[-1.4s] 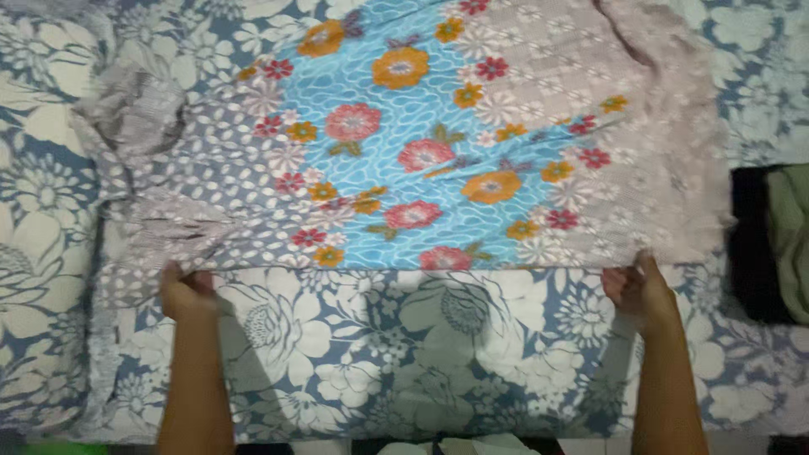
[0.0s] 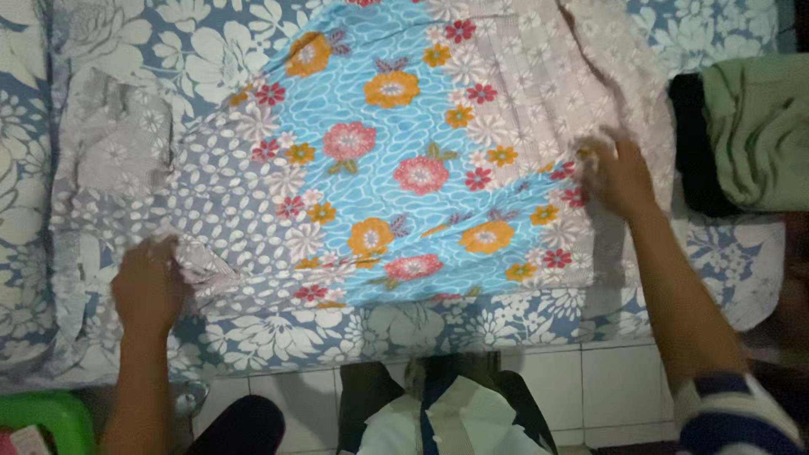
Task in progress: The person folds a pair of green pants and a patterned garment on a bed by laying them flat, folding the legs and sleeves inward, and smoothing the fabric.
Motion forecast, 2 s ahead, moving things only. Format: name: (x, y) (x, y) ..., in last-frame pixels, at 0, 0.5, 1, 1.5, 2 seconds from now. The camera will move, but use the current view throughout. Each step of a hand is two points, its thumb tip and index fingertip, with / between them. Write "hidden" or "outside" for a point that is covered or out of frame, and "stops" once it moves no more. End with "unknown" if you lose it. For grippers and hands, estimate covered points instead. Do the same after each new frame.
floral patterned dress: (392, 177) (395, 162) (401, 155) (385, 170) (385, 170)
left hand: (171, 264)/(165, 244) (140, 242)/(136, 234) (170, 234)/(158, 222) (398, 227)/(396, 205) (462, 279)/(456, 222)
right hand: (582, 176)/(587, 145) (605, 109)/(612, 107) (584, 92)/(588, 86) (543, 204)/(556, 191) (520, 214)/(529, 190)

